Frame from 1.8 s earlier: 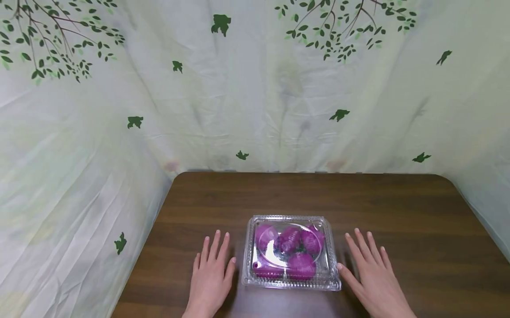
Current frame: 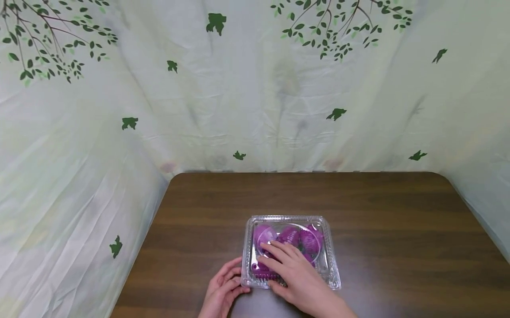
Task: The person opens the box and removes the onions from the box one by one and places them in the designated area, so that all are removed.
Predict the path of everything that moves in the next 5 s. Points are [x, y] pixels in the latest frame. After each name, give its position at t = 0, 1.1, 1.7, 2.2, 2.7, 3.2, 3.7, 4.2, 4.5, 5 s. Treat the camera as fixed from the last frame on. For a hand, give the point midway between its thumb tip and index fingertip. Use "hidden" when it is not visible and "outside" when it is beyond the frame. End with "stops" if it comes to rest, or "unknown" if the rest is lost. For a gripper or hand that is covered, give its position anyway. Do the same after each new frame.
right hand: [255, 271] [236, 280] [235, 280] [234, 281] [235, 279] [234, 280] [235, 279] [246, 270] [264, 271] [290, 267]

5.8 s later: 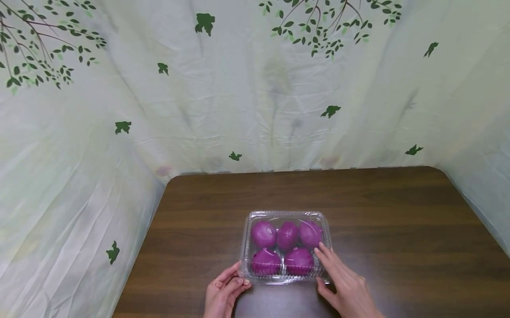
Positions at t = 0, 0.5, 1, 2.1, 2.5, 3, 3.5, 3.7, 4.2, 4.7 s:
clear plastic hinged box lid: [287, 240] [286, 237] [285, 231] [284, 205] [284, 194] [284, 185] [282, 189] stops
left hand: [234, 272] [234, 271] [234, 270] [241, 254] [250, 252] stops
right hand: [310, 265] [317, 262] [320, 254] [319, 200] [318, 189] [313, 179] [309, 198] [310, 202] [311, 202] [312, 207]

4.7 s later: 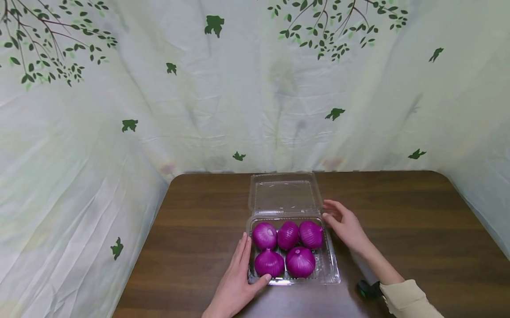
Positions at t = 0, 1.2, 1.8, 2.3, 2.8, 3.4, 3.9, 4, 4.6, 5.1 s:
round purple onion: [311, 235] [311, 235] [311, 235] [313, 233] [330, 224] [346, 228] [350, 230] stops
right hand: [315, 208] [303, 237] [301, 236] [304, 236] [318, 224] [337, 228] [341, 230] [341, 230] [342, 231] [334, 229]

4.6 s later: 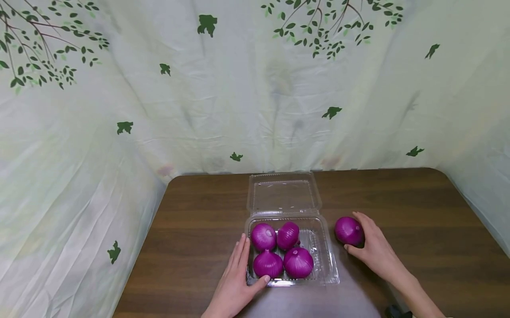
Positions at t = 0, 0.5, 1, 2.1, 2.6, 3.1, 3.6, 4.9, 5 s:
oval purple onion: [288, 235] [288, 235] [288, 235] [288, 235] [288, 236] [288, 236] [292, 233] [331, 238] [336, 238]
right hand: [341, 230] [332, 229] [310, 233] [279, 235] [276, 235] [277, 234] [280, 234] [319, 239] [323, 240]

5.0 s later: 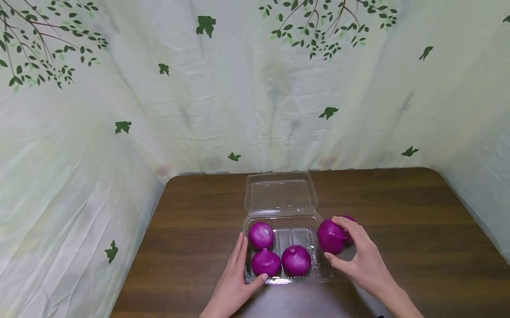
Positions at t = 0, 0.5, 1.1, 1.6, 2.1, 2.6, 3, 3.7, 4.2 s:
oval purple onion: [332, 236] [353, 233] [371, 227] [380, 225] [376, 226] [373, 228] stops
right hand: [320, 238] [340, 235] [359, 227] [368, 224] [366, 225] [363, 227] [364, 226] [346, 230] [323, 235]

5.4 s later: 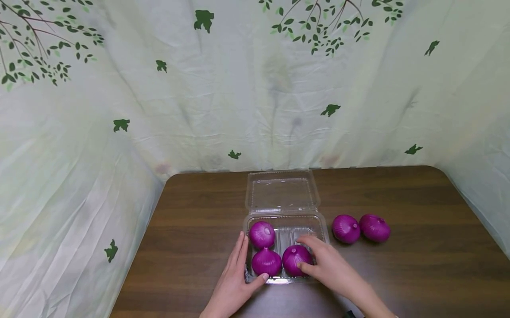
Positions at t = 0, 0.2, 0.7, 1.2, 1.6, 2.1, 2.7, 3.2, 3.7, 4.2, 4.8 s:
large purple onion: [296, 261] [296, 261] [294, 261] [295, 260] [297, 253] [305, 250] [322, 243] [346, 235] [372, 231] [394, 226] [411, 223]
right hand: [289, 251] [285, 256] [280, 260] [281, 260] [284, 255] [293, 251] [312, 244] [336, 238] [364, 232] [385, 227] [404, 219]

